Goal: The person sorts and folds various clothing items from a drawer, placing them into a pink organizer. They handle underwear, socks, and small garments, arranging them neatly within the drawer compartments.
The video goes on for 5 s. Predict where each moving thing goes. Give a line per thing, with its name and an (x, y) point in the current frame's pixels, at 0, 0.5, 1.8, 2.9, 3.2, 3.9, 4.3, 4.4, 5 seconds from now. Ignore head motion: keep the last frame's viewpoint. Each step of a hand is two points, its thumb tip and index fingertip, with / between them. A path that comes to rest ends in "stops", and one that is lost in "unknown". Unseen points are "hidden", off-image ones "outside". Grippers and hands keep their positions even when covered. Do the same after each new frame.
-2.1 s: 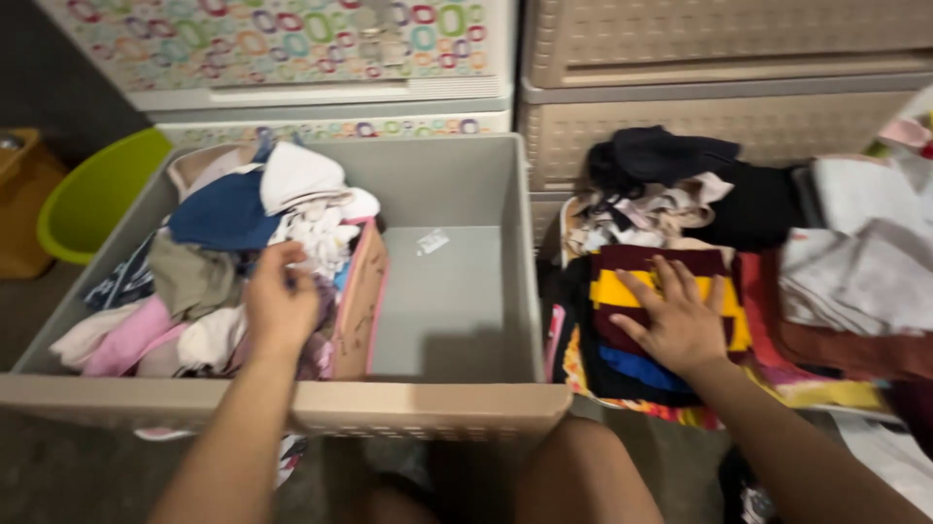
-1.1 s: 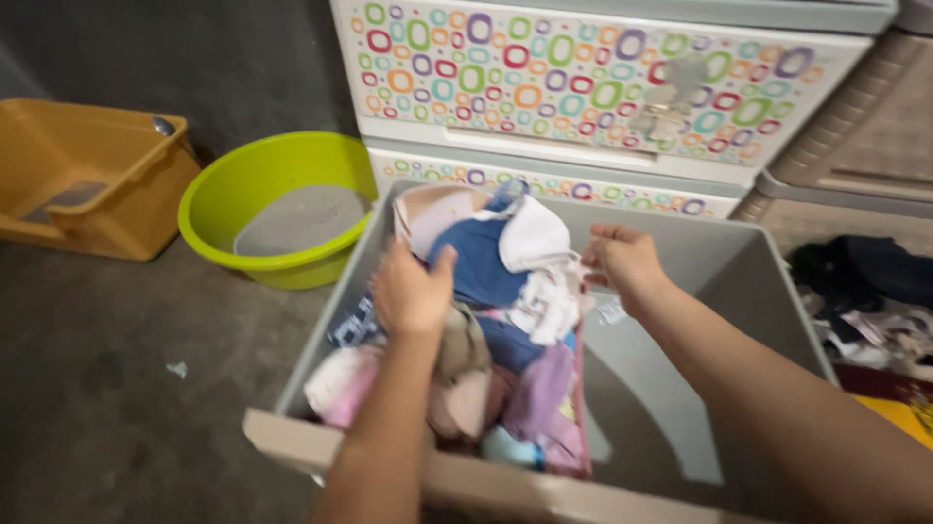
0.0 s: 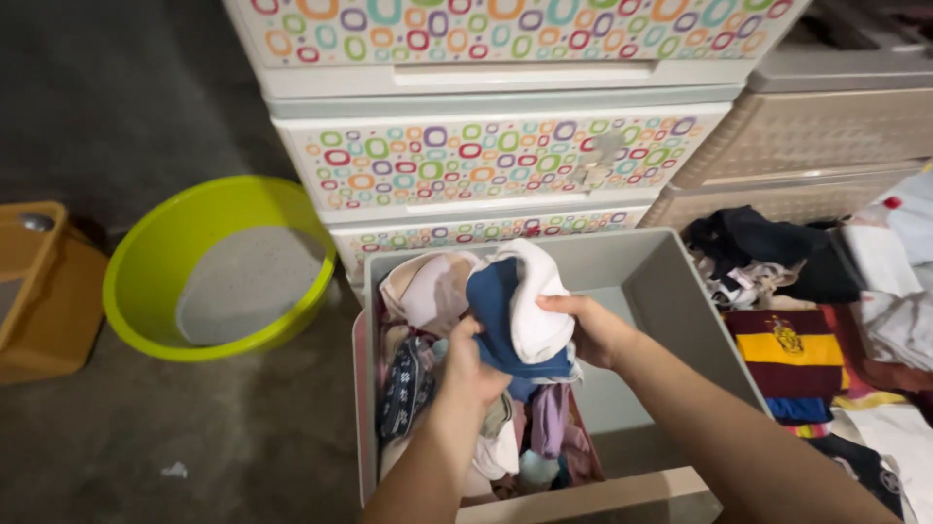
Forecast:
bundle of blue and white bras: (518, 313) (562, 322) (601, 340) (688, 266) (855, 181) (803, 218) (792, 228) (804, 233) (798, 249)
pale pink bra: (430, 288) (438, 287) (540, 274) hidden hidden hidden hidden hidden hidden
plain white folded garment: hidden (512, 293) (512, 293) (512, 293) (512, 293) (512, 293) (512, 293) (512, 293) (534, 283)
left hand: (483, 320)/(505, 303) (447, 304)/(398, 263) (528, 312)/(494, 280) (634, 270)/(648, 263) (764, 202)/(776, 192) (718, 260)/(712, 246) (519, 272)/(523, 261) (472, 283)/(474, 270) (479, 300)/(477, 286)
right hand: (543, 303)/(526, 304) (602, 317)/(579, 304) (614, 290)/(593, 290) (682, 259)/(668, 255) (845, 174)/(822, 173) (726, 247)/(742, 207) (726, 250)/(749, 214) (728, 234)/(752, 199) (537, 293)/(546, 285)

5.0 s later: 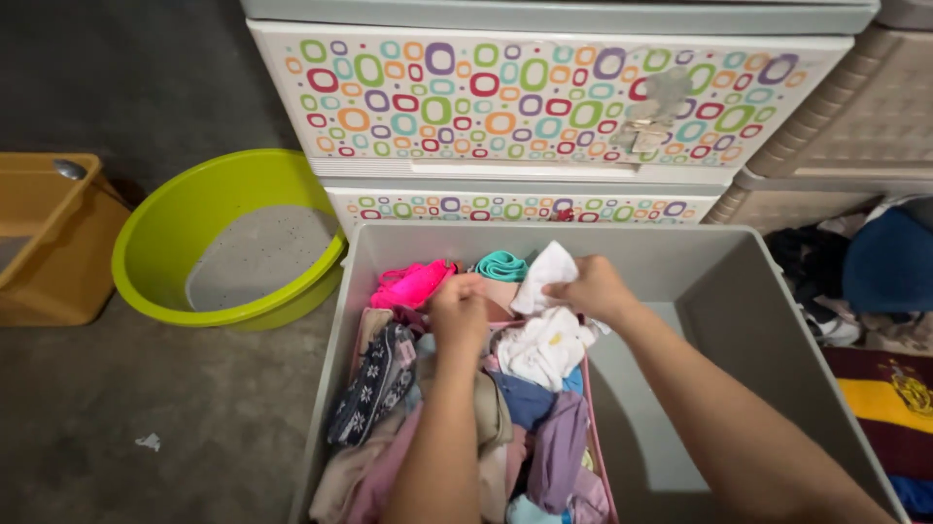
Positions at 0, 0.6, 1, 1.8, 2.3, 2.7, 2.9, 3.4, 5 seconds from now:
plain white folded garment: (547, 278) (662, 250) (666, 277) (572, 347) stops
white garment with yellow print: (544, 346) (544, 346) (542, 300) (557, 287) (571, 302) (577, 322) (594, 291) (632, 325) outside
left hand: (477, 291)/(477, 273) (518, 260)/(517, 271) (532, 278)/(530, 272) (511, 252)/(539, 235) (547, 263)/(566, 259) (546, 276)/(562, 270) (534, 270)/(549, 266) (542, 261)/(552, 266) outside
right hand: (547, 289)/(561, 282) (686, 230)/(663, 240) (686, 251)/(680, 246) (604, 273)/(584, 263) (576, 297)/(582, 256) (585, 286)/(582, 270) (677, 243)/(653, 225) (676, 257)/(658, 246) outside

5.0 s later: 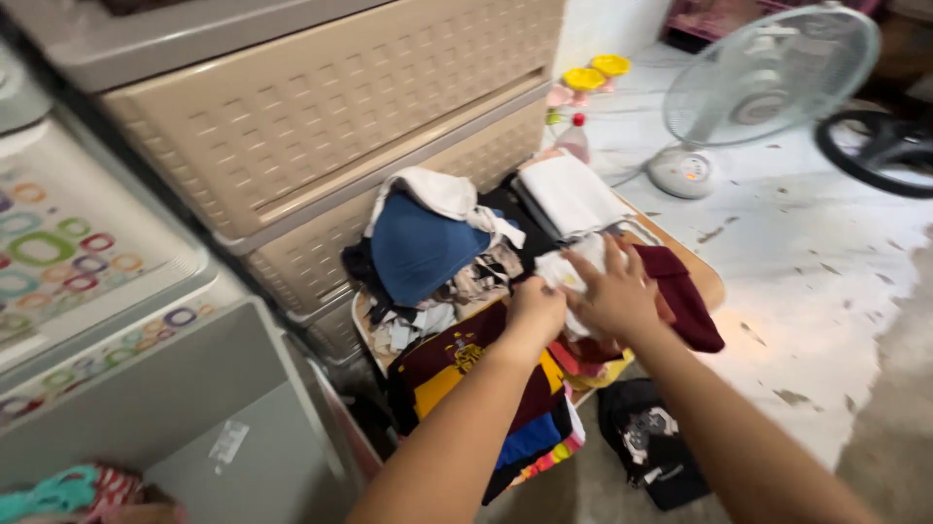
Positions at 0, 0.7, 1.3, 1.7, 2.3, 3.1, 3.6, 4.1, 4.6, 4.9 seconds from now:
plain white folded garment: outside outside outside (412, 307) (607, 270) hidden hidden hidden (477, 377) hidden
olive-khaki folded garment: outside outside outside outside outside outside outside outside (146, 515) (169, 497)
left hand: (563, 290)/(556, 278) outside outside outside (552, 301)/(574, 243) (274, 432)/(246, 366) outside outside outside outside
right hand: (560, 287)/(577, 245) (410, 296)/(412, 241) (142, 480)/(162, 451) (490, 247)/(486, 218) (606, 247)/(642, 198) (492, 260)/(492, 220) outside outside (185, 507)/(182, 493) (203, 499)/(186, 482)

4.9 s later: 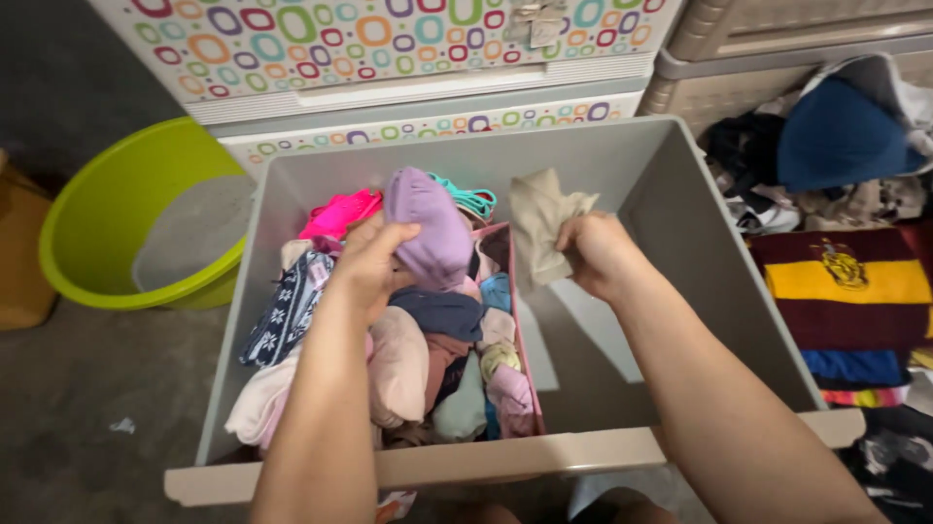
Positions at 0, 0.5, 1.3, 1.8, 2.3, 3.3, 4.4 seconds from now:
olive-khaki folded garment: (545, 223) (561, 200) (454, 286) (463, 275) (478, 295) (507, 296) (507, 296)
lilac folded garment: (429, 229) (515, 220) (439, 329) (436, 316) (461, 335) (472, 327) (472, 327)
bundle of hot pink, brown and teal bras: (372, 215) (372, 215) (372, 215) (372, 215) (372, 215) (403, 217) (371, 51)
left hand: (413, 235)/(421, 221) (377, 226)/(366, 220) (347, 283)/(298, 279) (331, 258)/(268, 273) (308, 277)/(285, 318) (382, 241)/(347, 207) (316, 75)/(304, 45)
right hand: (557, 240)/(544, 222) (518, 225)/(525, 203) (448, 350)/(464, 299) (438, 326)/(448, 303) (476, 303)/(491, 284) (424, 244)/(459, 188) (423, 66)/(440, 39)

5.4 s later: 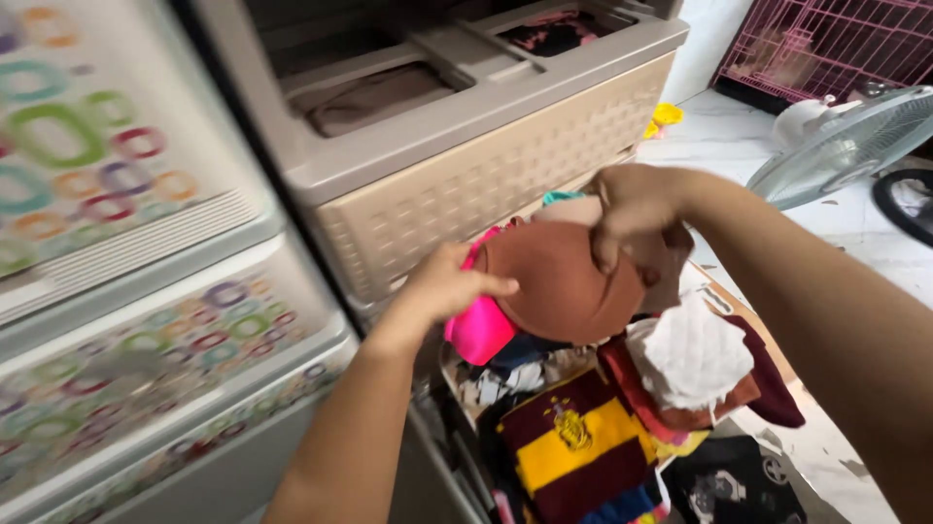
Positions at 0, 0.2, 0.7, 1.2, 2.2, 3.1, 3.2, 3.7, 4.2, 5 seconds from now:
bundle of hot pink, brown and teal bras: (551, 279) (554, 270) (538, 276) (521, 275) (472, 431) stops
left hand: (510, 289)/(508, 263) (515, 256)/(502, 245) (492, 270)/(460, 267) (470, 340)/(432, 287) outside outside outside outside outside outside
right hand: (602, 266)/(589, 249) (592, 249)/(589, 240) (527, 278)/(531, 251) (539, 241)/(544, 221) outside outside outside outside/(349, 505) outside/(339, 518) outside

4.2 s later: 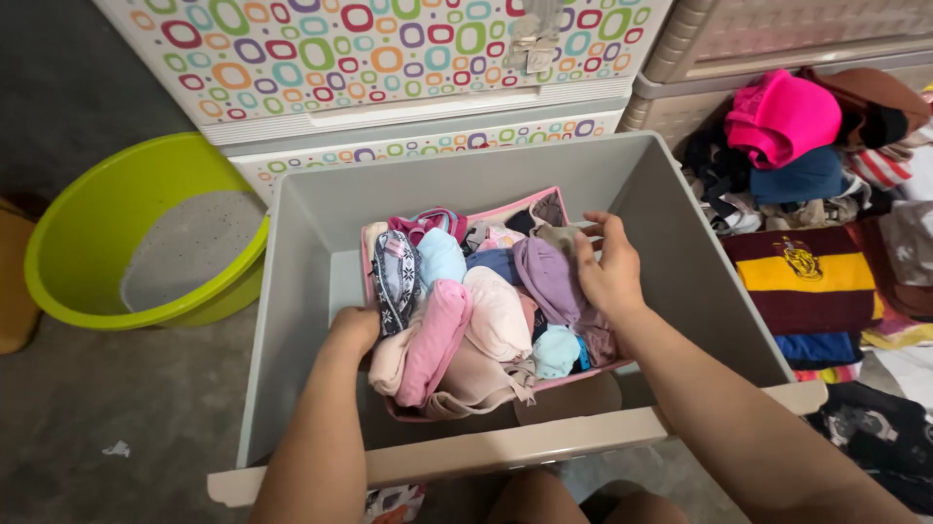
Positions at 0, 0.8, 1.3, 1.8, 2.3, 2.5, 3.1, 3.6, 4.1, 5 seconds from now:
lilac folded garment: (548, 279) (557, 250) (567, 274) (563, 281) (563, 281) (563, 281) (548, 274) (610, 237) (640, 227) (472, 262)
pink rolled garment: (434, 342) (442, 332) (442, 333) (442, 333) (442, 333) (442, 333) (442, 333) (425, 301) (438, 245) (442, 270)
left hand: (380, 300)/(371, 316) (469, 323)/(435, 299) (404, 260)/(395, 257) (383, 303)/(382, 328) (371, 308)/(359, 320) (372, 311)/(363, 317) (352, 262)/(343, 275) (428, 290)/(408, 284) (441, 219)/(435, 210) (486, 272)/(483, 244)
right hand: (567, 247)/(587, 220) (551, 275)/(570, 226) (585, 239)/(593, 230) (593, 269)/(585, 273) (581, 282)/(586, 276) (583, 280)/(590, 277) (540, 286)/(566, 242) (616, 226)/(615, 216) (649, 208)/(623, 203) (615, 313)/(624, 318)

